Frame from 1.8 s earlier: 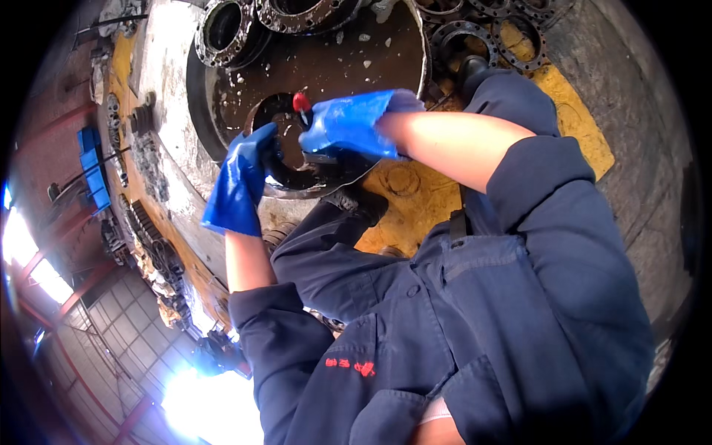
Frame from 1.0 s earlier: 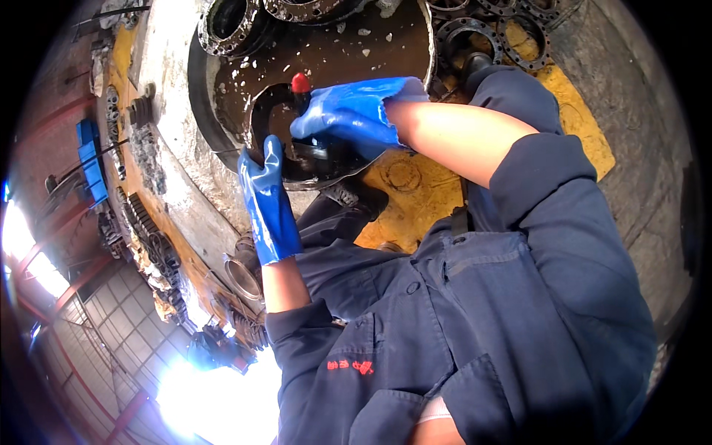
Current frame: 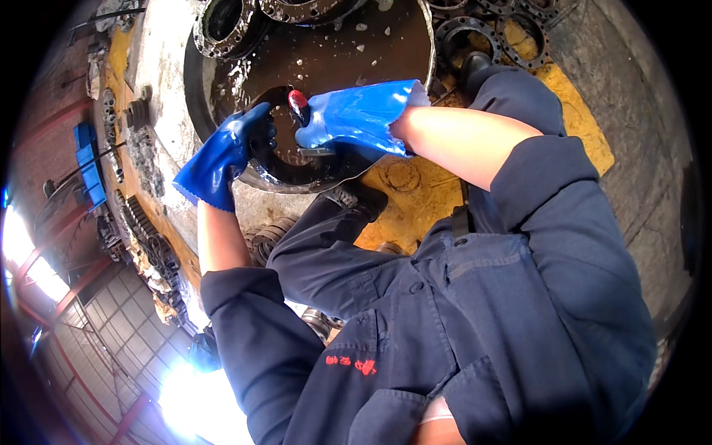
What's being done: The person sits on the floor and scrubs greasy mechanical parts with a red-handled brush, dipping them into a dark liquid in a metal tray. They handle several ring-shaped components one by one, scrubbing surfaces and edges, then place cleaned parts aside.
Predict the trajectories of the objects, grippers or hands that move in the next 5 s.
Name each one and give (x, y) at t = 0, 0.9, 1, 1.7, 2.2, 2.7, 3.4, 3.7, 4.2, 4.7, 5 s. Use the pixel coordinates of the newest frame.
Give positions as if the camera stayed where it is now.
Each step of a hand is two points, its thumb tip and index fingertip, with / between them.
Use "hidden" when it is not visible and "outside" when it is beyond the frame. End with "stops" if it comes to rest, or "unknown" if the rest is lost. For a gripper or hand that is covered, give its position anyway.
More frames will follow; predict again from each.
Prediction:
red-handled brush: (310, 132) (310, 125) (314, 129) (308, 129) (296, 106) (313, 123) (304, 130) (307, 121) (271, 158) (297, 86) (312, 125)
left hand: (262, 107)/(270, 113) (269, 143)/(268, 142) (267, 143)/(269, 141) (260, 109)/(266, 118) (267, 142)/(265, 138) (266, 135)/(266, 138) (258, 107)/(270, 115) (249, 109)/(265, 119) (211, 160)/(249, 148) (219, 153)/(257, 138) (233, 136)/(264, 130)
right hand: (310, 138)/(316, 132) (305, 137)/(313, 130) (308, 140)/(314, 131) (305, 140)/(318, 139) (311, 118)/(299, 117) (309, 135)/(317, 129) (298, 141)/(309, 140) (304, 130)/(307, 120) (263, 166)/(257, 163) (290, 90)/(302, 93) (310, 127)/(306, 122)

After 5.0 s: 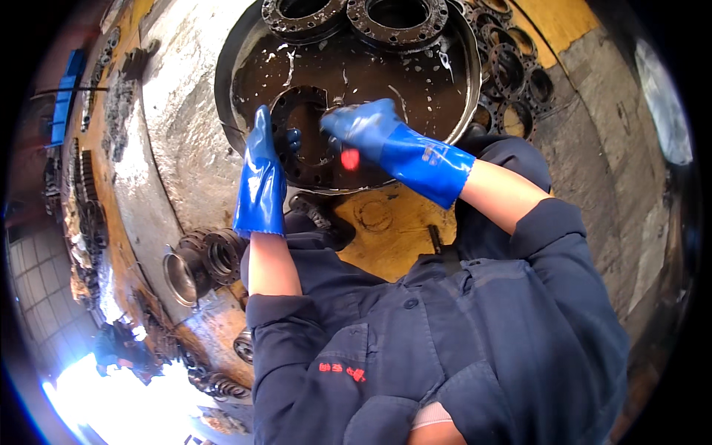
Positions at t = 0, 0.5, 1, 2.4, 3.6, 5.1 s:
red-handled brush: (338, 132) (331, 118) (353, 127) (390, 81) (321, 78) (371, 38)
dark metal flange ring: (308, 137) (307, 139) (300, 136) (332, 126) (323, 130) (329, 137)
left hand: (259, 111)/(283, 121) (274, 116)/(283, 122) (304, 126)/(307, 112) (323, 136)/(310, 109) (325, 138)/(316, 114) (318, 128)/(305, 113)
right hand: (337, 133)/(333, 128) (337, 123)/(327, 112) (348, 126)/(352, 134) (383, 87)/(388, 89) (308, 76)/(324, 90) (353, 33)/(352, 41)

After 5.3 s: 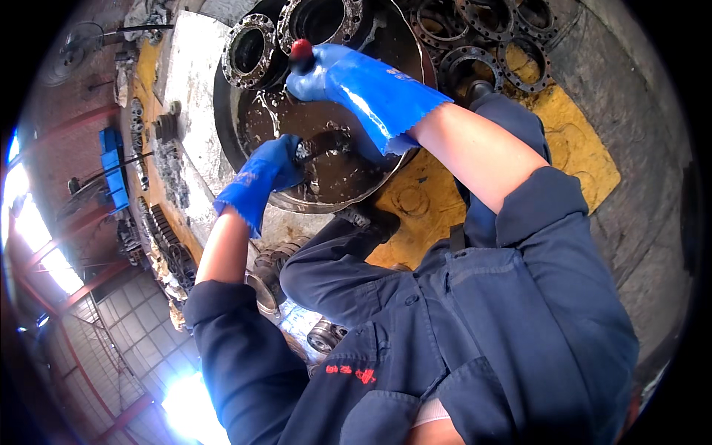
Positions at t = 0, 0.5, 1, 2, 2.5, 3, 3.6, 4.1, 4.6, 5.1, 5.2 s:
red-handled brush: (305, 73) (313, 116) (313, 108) (310, 95) (306, 110) (330, 191) (292, 148) (333, 142) (309, 133) (318, 140) (322, 145)
dark metal flange ring: (320, 156) (304, 156) (311, 154) stops
left hand: (303, 171)/(296, 156) (290, 173)/(298, 166) (281, 176)/(254, 159) (266, 156)/(280, 145) (266, 153)/(276, 144) (265, 153)/(273, 139) (272, 153)/(282, 144) (280, 154)/(282, 146) (268, 150)/(288, 145) (267, 153)/(282, 146) (268, 151)/(280, 144)
right hand: (292, 84)/(299, 80) (316, 132)/(323, 119) (299, 127)/(307, 123) (304, 109)/(317, 108) (307, 126)/(314, 126) (328, 195)/(316, 189) (297, 153)/(278, 156) (327, 154)/(339, 147) (300, 136)/(294, 138) (325, 156)/(329, 148) (317, 154)/(316, 146)

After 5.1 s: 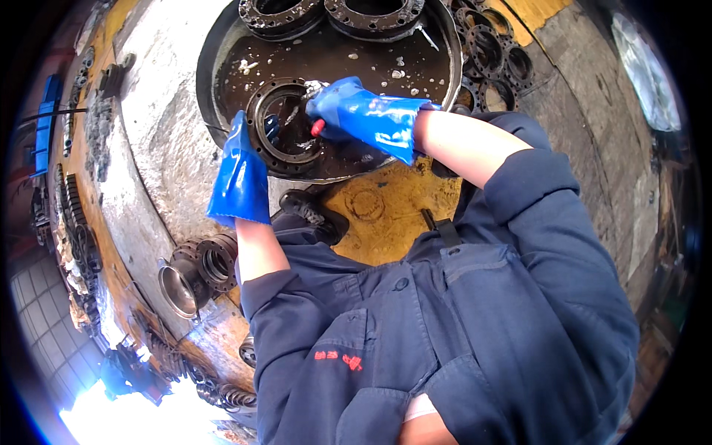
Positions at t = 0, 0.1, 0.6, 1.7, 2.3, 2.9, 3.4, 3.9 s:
red-handled brush: (317, 108) (318, 114) (314, 107) (303, 108) (297, 114) (308, 108) (286, 124) (321, 51)
left hand: (240, 114)/(255, 113) (242, 111)/(255, 109) (243, 109)/(260, 108) (239, 108)/(258, 109) (239, 112)/(259, 110) (238, 113)/(257, 108) (226, 110)/(267, 104) (230, 110)/(271, 101)
right hand: (321, 126)/(324, 120) (312, 121)/(309, 115) (304, 115)/(302, 98) (306, 92)/(302, 98) (300, 116)/(302, 109) (313, 111)/(302, 102) (283, 132)/(277, 127) (308, 56)/(317, 67)

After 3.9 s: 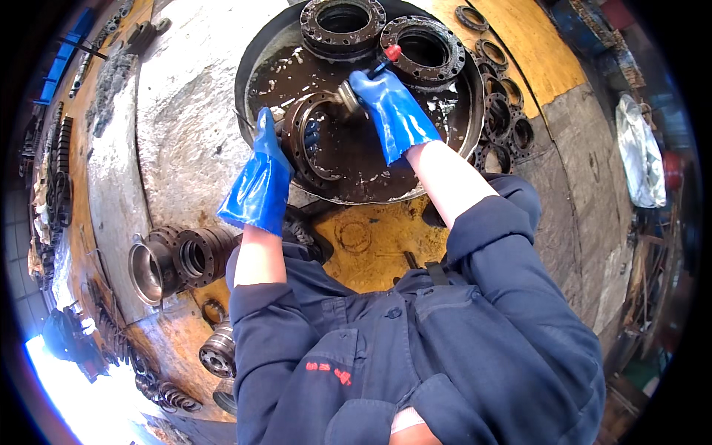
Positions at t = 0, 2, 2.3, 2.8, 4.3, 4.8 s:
red-handled brush: (364, 81) (343, 96) (376, 66) (342, 78) (384, 89) (373, 114)
dark metal flange ring: (317, 141) (325, 149) (340, 140) (327, 147) (334, 139) (325, 149)
left hand: (261, 109)/(300, 113) (300, 109)/(326, 117) (300, 121)/(325, 126) (303, 122)/(325, 127) (332, 146)/(315, 117) (336, 119)/(326, 115)
right hand: (352, 82)/(355, 95) (326, 97)/(343, 113) (363, 53)/(370, 66) (330, 71)/(339, 82) (374, 88)/(370, 98) (371, 112)/(370, 116)

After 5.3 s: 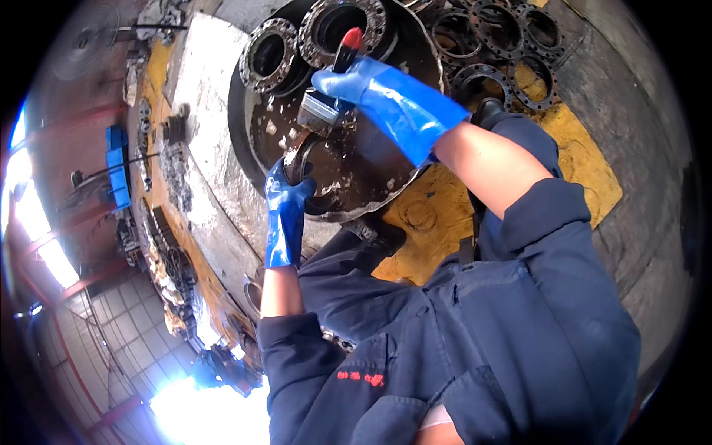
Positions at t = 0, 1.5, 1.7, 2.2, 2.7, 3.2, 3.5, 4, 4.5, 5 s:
red-handled brush: (332, 87) (339, 91) (313, 98) (346, 92) (296, 131) (341, 114) (325, 158) (339, 145) (337, 164) (341, 152)
left hand: (310, 179)/(302, 158) (317, 166)/(308, 147) (315, 167)/(308, 151) (313, 166)/(305, 149) (295, 188)/(305, 179) (305, 179)/(304, 163) (306, 179)/(304, 157) (310, 176)/(306, 157) (303, 166)/(304, 158) (299, 161)/(304, 163)
right hand: (315, 83)/(327, 92) (321, 92)/(335, 99) (307, 99)/(323, 107) (338, 93)/(346, 98) (286, 144)/(283, 145) (327, 113)/(338, 116) (312, 163)/(309, 152) (339, 154)/(336, 146) (336, 173)/(339, 179) (342, 166)/(346, 157)

